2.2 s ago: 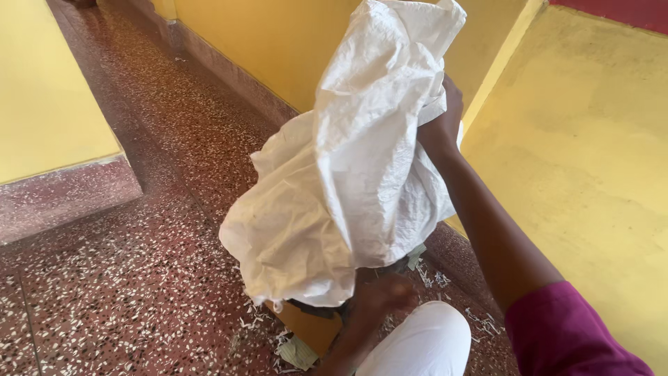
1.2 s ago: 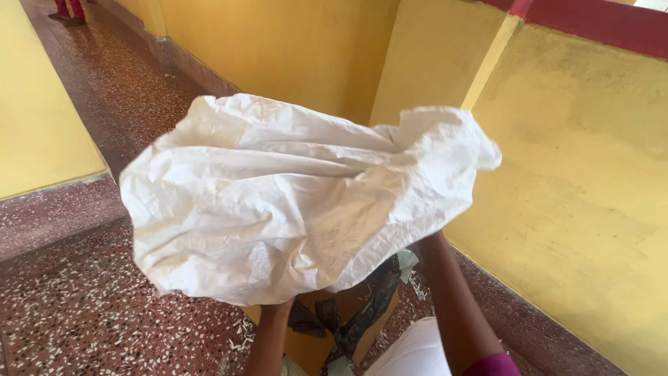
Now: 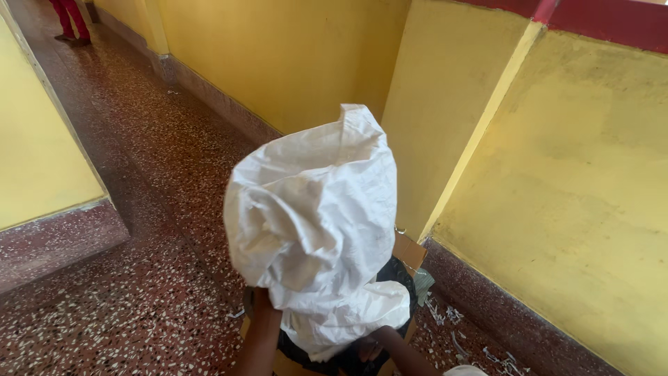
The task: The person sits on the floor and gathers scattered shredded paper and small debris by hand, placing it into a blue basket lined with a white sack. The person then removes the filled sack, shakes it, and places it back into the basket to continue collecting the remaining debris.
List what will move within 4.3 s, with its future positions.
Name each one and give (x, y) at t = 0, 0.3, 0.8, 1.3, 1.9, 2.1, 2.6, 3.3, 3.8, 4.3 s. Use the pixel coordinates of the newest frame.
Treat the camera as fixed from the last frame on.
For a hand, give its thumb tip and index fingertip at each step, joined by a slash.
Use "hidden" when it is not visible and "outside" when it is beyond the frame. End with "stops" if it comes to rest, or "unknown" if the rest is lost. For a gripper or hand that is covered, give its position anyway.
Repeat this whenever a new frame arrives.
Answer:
white woven sack: (318, 230) (336, 237) (340, 238) (349, 244) (372, 238) (375, 228) (376, 199) (379, 192) (394, 202) (410, 195)
left hand: (278, 250)/(276, 246) (298, 261)/(294, 261) (307, 245)/(304, 245) (275, 235)/(269, 219) (348, 189)/(343, 174) (338, 161)/(338, 149) (324, 107)/(325, 90) (332, 68)/(335, 44) (377, 66)/(371, 47) (405, 24)/(401, 8)
right hand: (344, 313)/(342, 318) (403, 311)/(407, 317) (405, 181)/(405, 172) (431, 166)/(422, 165) (447, 146)/(434, 140) (457, 134)/(443, 127) (474, 87)/(458, 80) (503, 37)/(482, 31) (487, 40)/(462, 28) outside

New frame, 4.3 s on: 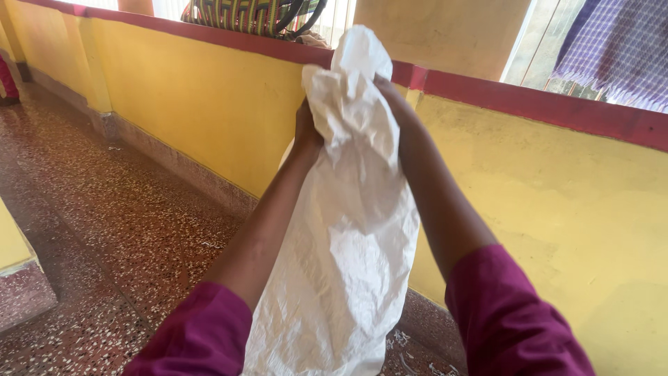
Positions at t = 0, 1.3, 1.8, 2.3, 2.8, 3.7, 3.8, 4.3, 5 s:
white woven sack: (339, 230) (394, 243) (520, 306) outside outside outside outside outside outside
left hand: (322, 99)/(320, 88) (461, 126)/(433, 70) (635, 205)/(623, 134) outside outside outside outside outside outside
right hand: (368, 80)/(354, 76) (472, 62)/(465, 56) outside/(665, 139) outside outside outside outside outside outside

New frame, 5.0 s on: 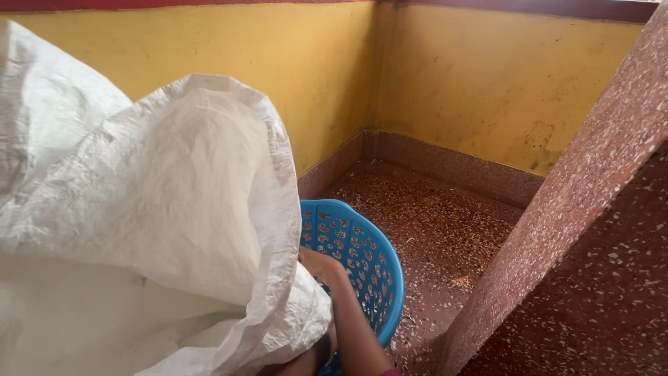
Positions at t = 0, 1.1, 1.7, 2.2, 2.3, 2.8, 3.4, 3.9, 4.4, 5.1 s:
white woven sack: (157, 235) (260, 238) (281, 225) (309, 230) (305, 227) (317, 230) (306, 235) (312, 235) (306, 252) (308, 242)
left hand: (332, 343)/(343, 322) (288, 172)/(290, 161) (279, 182)/(272, 186) (246, 202)/(228, 184) (251, 216)/(237, 195) (272, 274)/(277, 258) (284, 205)/(281, 191) (285, 188)/(284, 160) (256, 227)/(268, 188) (286, 182)/(294, 157)
right hand: (285, 262)/(290, 245) (348, 135)/(342, 136) (338, 187)/(342, 183) (362, 223)/(352, 216) (343, 222)/(329, 215) (295, 201)/(292, 161) (317, 196)/(322, 176) (304, 202)/(299, 162) (335, 211)/(321, 182) (301, 190)/(306, 155)

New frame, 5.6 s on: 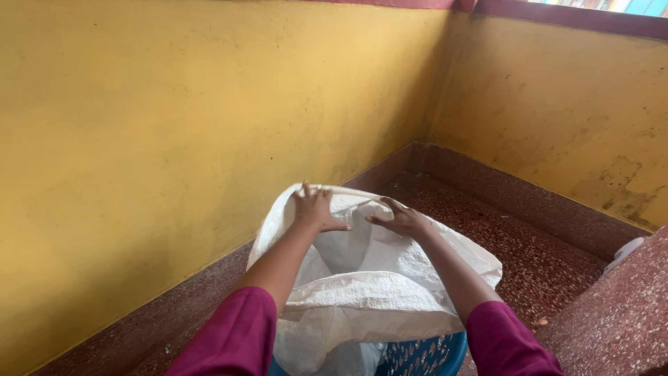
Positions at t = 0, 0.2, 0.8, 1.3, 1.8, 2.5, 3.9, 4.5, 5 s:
white woven sack: (367, 277) (369, 283) (377, 286) (361, 289) (355, 294) (342, 289) (327, 320) (323, 315) (320, 296)
left hand: (349, 233)/(329, 190) (351, 224)/(321, 207) (306, 212)/(303, 212) (290, 218)/(290, 217) (284, 237)/(274, 225) (240, 259)/(242, 248) (217, 299)/(214, 311) (251, 286)/(231, 270) outside
right hand: (370, 222)/(382, 198) (387, 210)/(391, 205) (413, 216)/(420, 225) (326, 269)/(320, 252) (318, 304)/(302, 277) (268, 375)/(260, 327) outside outside/(363, 370) outside/(387, 373)

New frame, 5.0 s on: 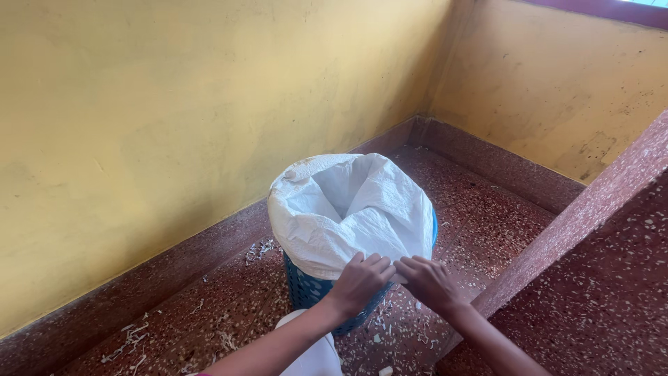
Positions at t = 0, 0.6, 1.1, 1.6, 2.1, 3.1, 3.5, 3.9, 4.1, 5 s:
white woven sack: (352, 214) (354, 215) (351, 214) (354, 204) (352, 206) (354, 200) (353, 197) (366, 199) (367, 201) (363, 206)
blue perforated plastic basket: (342, 280) (342, 280) (342, 279) (338, 266) (340, 272) (340, 263) (339, 263) (344, 267) stops
left hand: (378, 278)/(383, 275) (362, 289)/(370, 285) (350, 283)/(355, 283) (370, 266)/(376, 259) (355, 270)/(364, 266) (356, 249)/(367, 240) (333, 238)/(341, 238) (343, 244)/(350, 245) (337, 243)/(346, 245) (303, 234)/(319, 234)
right hand: (396, 273)/(399, 271) (398, 293)/(388, 281) (414, 254)/(413, 250) (384, 257)/(391, 258) (406, 257)/(407, 244) (405, 249)/(403, 240) (383, 246)/(386, 241) (359, 266)/(358, 247) (380, 268)/(385, 246) (434, 243)/(430, 250)

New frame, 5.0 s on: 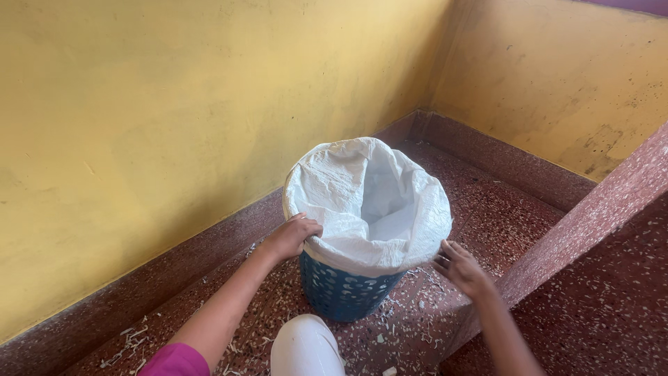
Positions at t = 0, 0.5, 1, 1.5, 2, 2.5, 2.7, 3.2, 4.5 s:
white woven sack: (367, 206) (376, 219) (370, 226) (380, 229) (384, 233) (392, 233) (393, 229) (412, 221) (408, 219)
blue perforated plastic basket: (351, 274) (351, 290) stops
left hand: (305, 236)/(322, 237) (302, 218)/(317, 218) (340, 241)/(345, 220) (337, 254)/(339, 231) (337, 260)/(338, 242) (356, 259)/(348, 248) (383, 262)/(367, 249) (382, 248)/(366, 242) (369, 248)/(356, 242)
right hand: (443, 244)/(439, 251) (444, 263)/(449, 283) (393, 247)/(381, 236) (380, 236)/(375, 224) (366, 244)/(367, 219) (390, 279)/(381, 268) (396, 271)/(386, 260) (410, 274)/(407, 261) (393, 244)/(393, 221)

